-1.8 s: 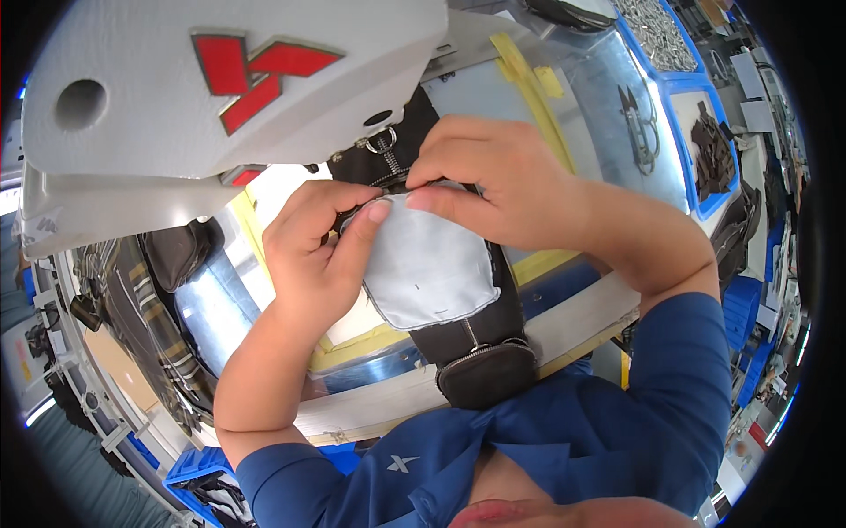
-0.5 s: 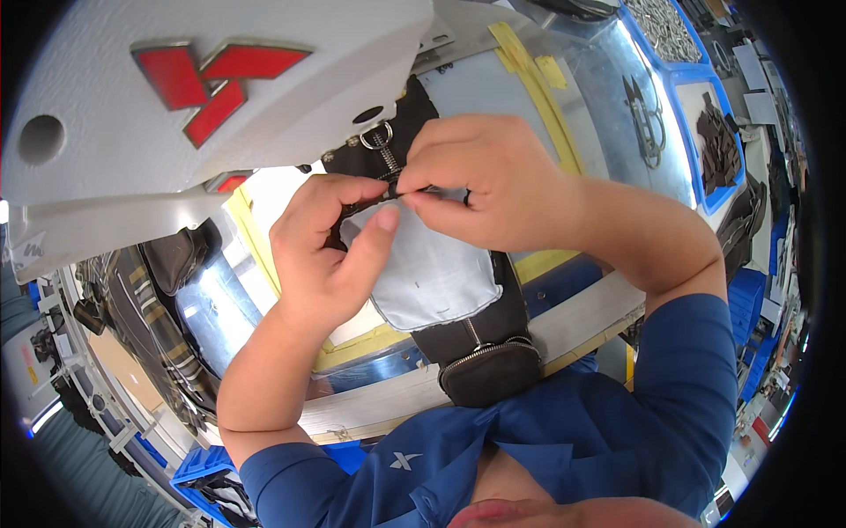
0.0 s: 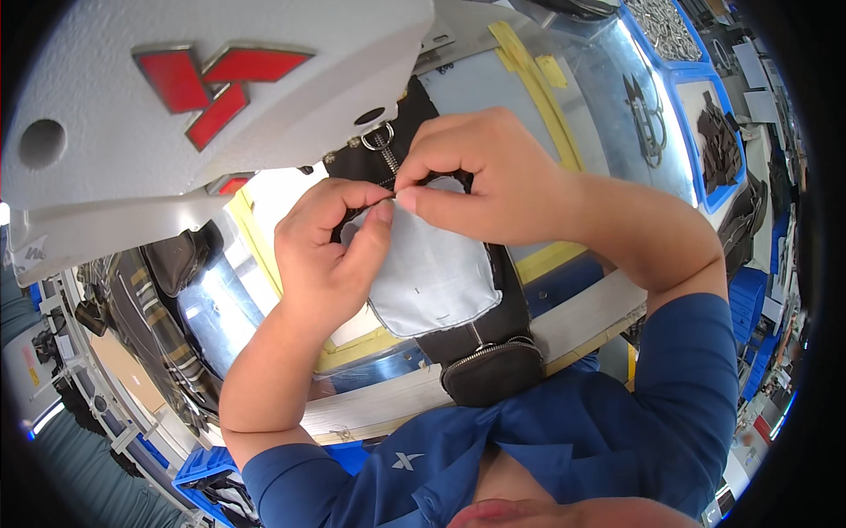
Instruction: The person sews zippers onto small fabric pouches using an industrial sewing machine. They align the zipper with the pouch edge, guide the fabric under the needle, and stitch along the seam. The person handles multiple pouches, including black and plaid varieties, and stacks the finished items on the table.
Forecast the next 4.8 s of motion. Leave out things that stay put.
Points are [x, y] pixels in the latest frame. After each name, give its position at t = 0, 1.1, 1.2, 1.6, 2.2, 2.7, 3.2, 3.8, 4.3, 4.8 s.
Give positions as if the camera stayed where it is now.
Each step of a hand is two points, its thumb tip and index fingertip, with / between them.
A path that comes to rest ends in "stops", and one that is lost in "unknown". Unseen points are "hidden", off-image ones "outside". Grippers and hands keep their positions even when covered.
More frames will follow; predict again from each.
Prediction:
black zippered panel with gray-lined pouch: [443, 261] [428, 236] [425, 236] [418, 238] [432, 235] [437, 232] [444, 225] [442, 223] [443, 229] [441, 230]
left hand: [383, 209]/[379, 200] [332, 149]/[320, 126] [327, 150]/[315, 127] [334, 140]/[313, 124] [331, 144]/[322, 114] [345, 146]/[329, 121] [351, 148]/[334, 124] [341, 153]/[328, 130] [375, 265]/[335, 208] [445, 280]/[423, 181]
right hand: [418, 199]/[411, 190] [393, 114]/[409, 110] [387, 112]/[405, 107] [379, 120]/[401, 110] [392, 108]/[415, 101] [398, 107]/[418, 98] [402, 99]/[422, 92] [406, 102]/[427, 93] stops

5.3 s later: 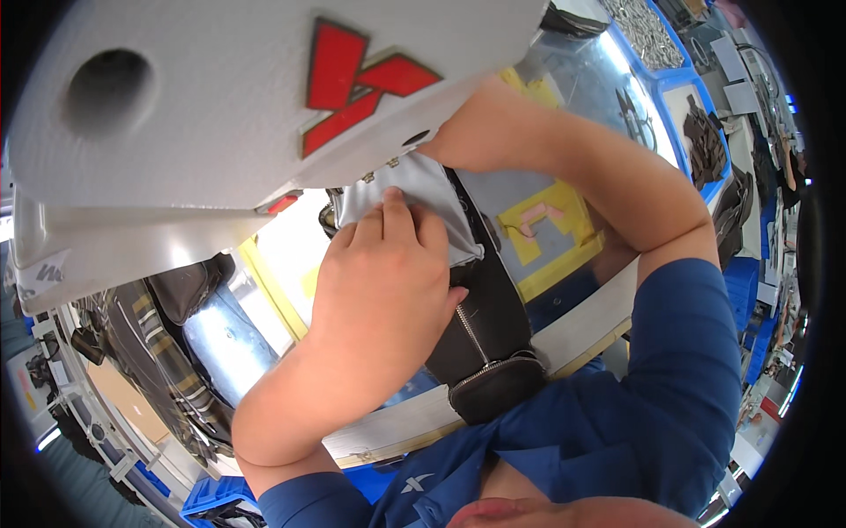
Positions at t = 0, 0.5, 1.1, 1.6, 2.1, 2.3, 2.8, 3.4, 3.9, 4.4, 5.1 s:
black zippered panel with gray-lined pouch: [439, 257] [436, 259] [432, 263] [446, 259] [452, 248] [461, 237] [439, 244] hidden [787, 317] [688, 255] [688, 255]
left hand: [443, 290]/[420, 216] [430, 285]/[414, 216] [425, 294]/[407, 227] [451, 280]/[441, 213] [499, 323]/[514, 282] [441, 289]/[454, 233] [401, 278]/[415, 259] [449, 224]/[450, 189] [415, 210]/[413, 179] [440, 222]/[435, 199] [288, 330]/[264, 319]
right hand: [408, 127]/[421, 122] [417, 127]/[430, 124] [411, 133]/[415, 127] [433, 116]/[433, 115] [434, 125]/[445, 117] [437, 128]/[452, 120] [513, 195]/[502, 160] unknown

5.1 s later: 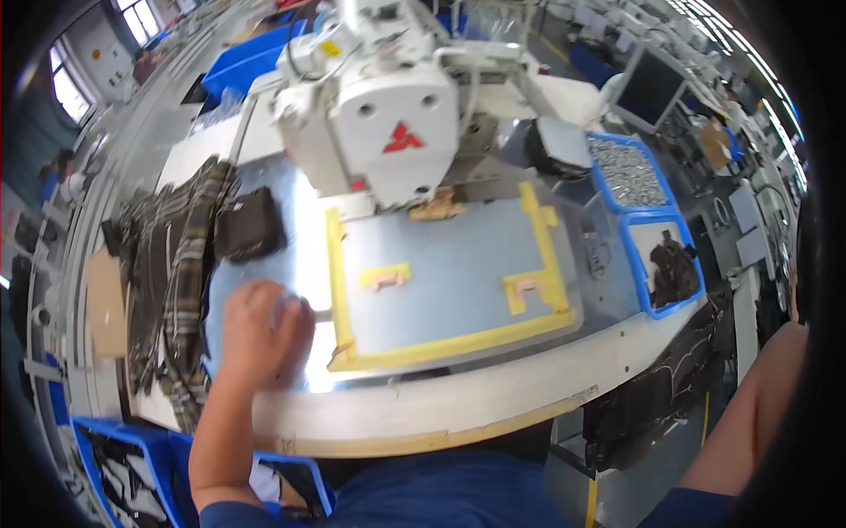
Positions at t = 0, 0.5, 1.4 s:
black zippered panel with plaid ends: [161, 275] [149, 289] [398, 292]
left hand: [291, 308]/[279, 291] [190, 261]/[182, 256] [387, 264]/[395, 233]
right hand: [655, 276]/[655, 258] [791, 178]/[697, 118] [424, 386]/[407, 351]

